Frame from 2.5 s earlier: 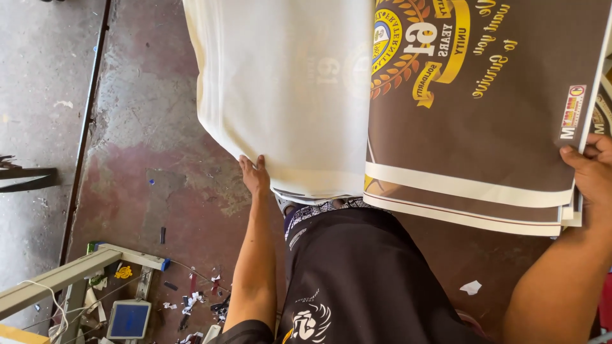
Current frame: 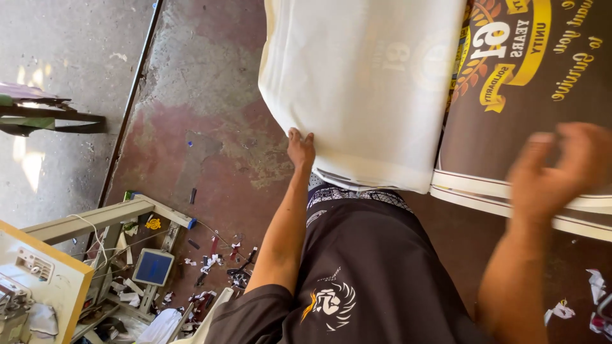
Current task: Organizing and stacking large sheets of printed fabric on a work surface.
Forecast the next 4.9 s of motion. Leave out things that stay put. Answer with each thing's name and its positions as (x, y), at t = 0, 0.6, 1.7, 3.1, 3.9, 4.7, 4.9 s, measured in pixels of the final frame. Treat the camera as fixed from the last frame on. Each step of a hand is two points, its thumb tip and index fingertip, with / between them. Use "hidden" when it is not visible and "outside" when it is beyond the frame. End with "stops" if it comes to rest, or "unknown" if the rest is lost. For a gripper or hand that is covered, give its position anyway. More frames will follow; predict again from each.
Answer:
stack of large brown-and-white printed sheets: (421, 96) (409, 88) (417, 81) (460, 80) (455, 87) (447, 94) (455, 83)
left hand: (315, 133)/(295, 127) (359, 145)/(355, 129) (379, 115)/(375, 99) (423, 101)/(420, 116) (505, 142)/(521, 133) (381, 118)/(373, 108) (465, 122)/(468, 101)
right hand: (506, 131)/(521, 126) (398, 132)/(405, 122) (355, 157)/(392, 113) (500, 124)/(508, 119) (493, 155)/(566, 130) outside (592, 163)/(588, 172)

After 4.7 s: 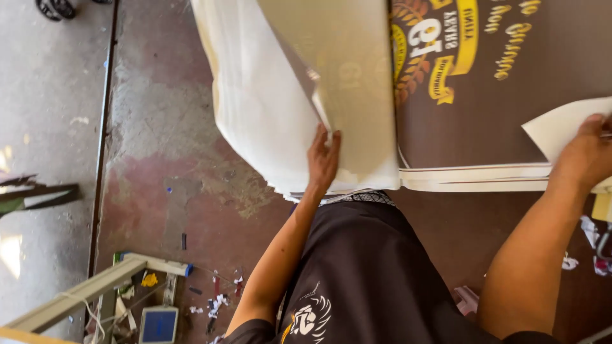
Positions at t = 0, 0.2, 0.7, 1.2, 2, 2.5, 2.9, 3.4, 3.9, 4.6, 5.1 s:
stack of large brown-and-white printed sheets: (392, 96) (390, 89) (390, 92) (388, 92) (380, 87) (383, 88) (385, 92) (372, 86) (373, 86) (390, 75) (396, 87)
left hand: (337, 133)/(329, 123) (410, 121)/(409, 101) (386, 118)/(375, 93) (278, 154)/(265, 152) (283, 146)/(254, 149) (412, 168)/(414, 137) (283, 142)/(254, 150) (304, 147)/(296, 134) (279, 138)/(253, 148) (427, 155)/(433, 126) (274, 143)/(248, 150)
right hand: (601, 114)/(597, 118) (526, 136)/(526, 145) (435, 138)/(448, 117) (434, 123)/(440, 110) (440, 120)/(456, 100) (408, 122)/(421, 103) unknown

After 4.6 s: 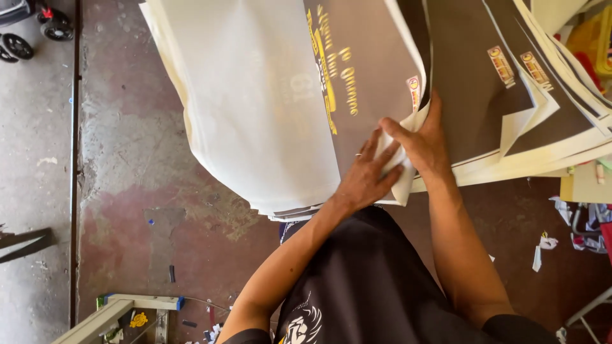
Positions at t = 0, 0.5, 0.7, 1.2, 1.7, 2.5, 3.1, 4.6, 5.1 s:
stack of large brown-and-white printed sheets: (354, 96) (362, 104) (359, 106) (363, 110) (346, 105) (351, 109) (350, 109) (356, 114) (346, 113)
left hand: (399, 167)/(399, 140) (252, 167)/(227, 176) (251, 173)/(233, 182) (262, 171)/(259, 164) (290, 157)/(267, 153) (304, 148)/(277, 133) (318, 149)/(303, 142) (322, 156)/(316, 149) (352, 162)/(354, 149)
right hand: (389, 116)/(426, 87) (498, 101)/(528, 72) (412, 133)/(427, 117) (405, 132)/(410, 124) (417, 121)/(422, 117) (441, 122)/(443, 118) (387, 132)/(380, 120) (375, 144)/(375, 143) (387, 127)/(390, 118)

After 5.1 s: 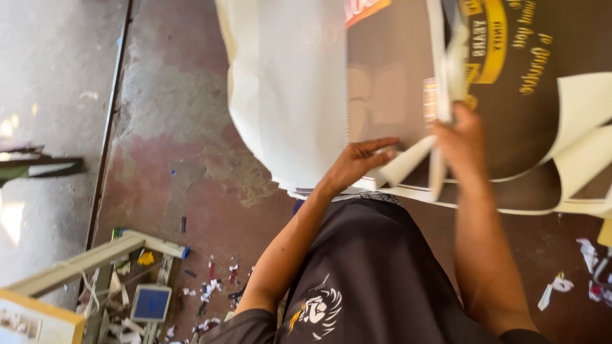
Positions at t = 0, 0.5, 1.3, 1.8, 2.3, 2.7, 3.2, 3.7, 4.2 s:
stack of large brown-and-white printed sheets: (392, 100) (393, 95) (376, 98) (386, 101) (392, 93) (393, 93) (389, 96) (385, 93) (389, 92)
left hand: (387, 152)/(391, 140) (287, 150)/(268, 152) (356, 145)/(355, 134) (284, 144)/(262, 150) (360, 132)/(351, 113) (452, 172)/(464, 142) (293, 119)/(264, 125) (327, 122)/(315, 110) (282, 133)/(253, 142)

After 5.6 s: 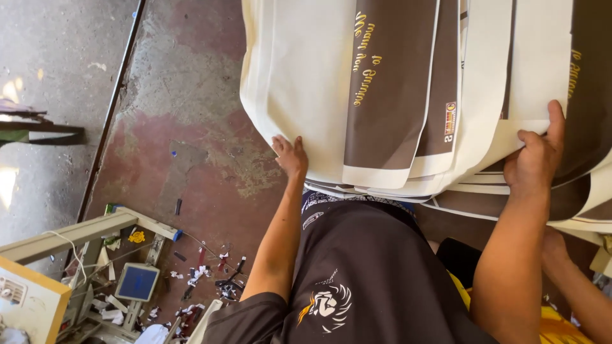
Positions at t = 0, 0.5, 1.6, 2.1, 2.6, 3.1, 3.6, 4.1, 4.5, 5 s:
stack of large brown-and-white printed sheets: (406, 105) (408, 104) (400, 102) (402, 107) (400, 97) (395, 97) (425, 100) (431, 107) (423, 112) (427, 103)
left hand: (300, 137)/(281, 137) (307, 130)/(282, 130) (314, 137)/(303, 110) (288, 124)/(278, 120) (284, 131)/(276, 112) (344, 124)/(331, 101) (259, 163)/(243, 155) (299, 126)/(281, 105) (453, 169)/(428, 140) (367, 149)/(364, 144)
right hand: (523, 134)/(555, 102) (519, 134)/(549, 103) (520, 132)/(549, 100) (518, 133)/(547, 101) (519, 128)/(549, 96) (517, 127)/(547, 95) (432, 149)/(452, 111) (566, 196)/(600, 203) (551, 202)/(575, 199) (578, 206)/(601, 197)

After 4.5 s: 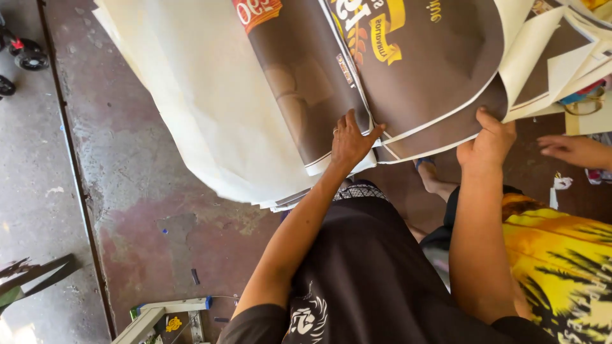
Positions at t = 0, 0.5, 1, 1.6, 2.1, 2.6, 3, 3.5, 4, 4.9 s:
stack of large brown-and-white printed sheets: (330, 91) (327, 82) (328, 91) (269, 110) (274, 106) (250, 111) (245, 95) (254, 121) (242, 165) (187, 296)
left hand: (382, 126)/(351, 111) (305, 147)/(300, 143) (215, 213)/(187, 216) (270, 167)/(241, 156) (318, 120)/(290, 103) (207, 212)/(199, 212) (225, 265)/(223, 262) (247, 225)/(261, 210) (234, 242)/(220, 242) unknown
right hand: (475, 110)/(493, 97) (495, 103)/(509, 86) (429, 149)/(432, 132) (343, 162)/(340, 149) (379, 126)/(373, 113) (326, 205)/(308, 174) (337, 141)/(345, 123) (316, 183)/(318, 165) (309, 100)/(306, 109) (230, 237)/(228, 214)

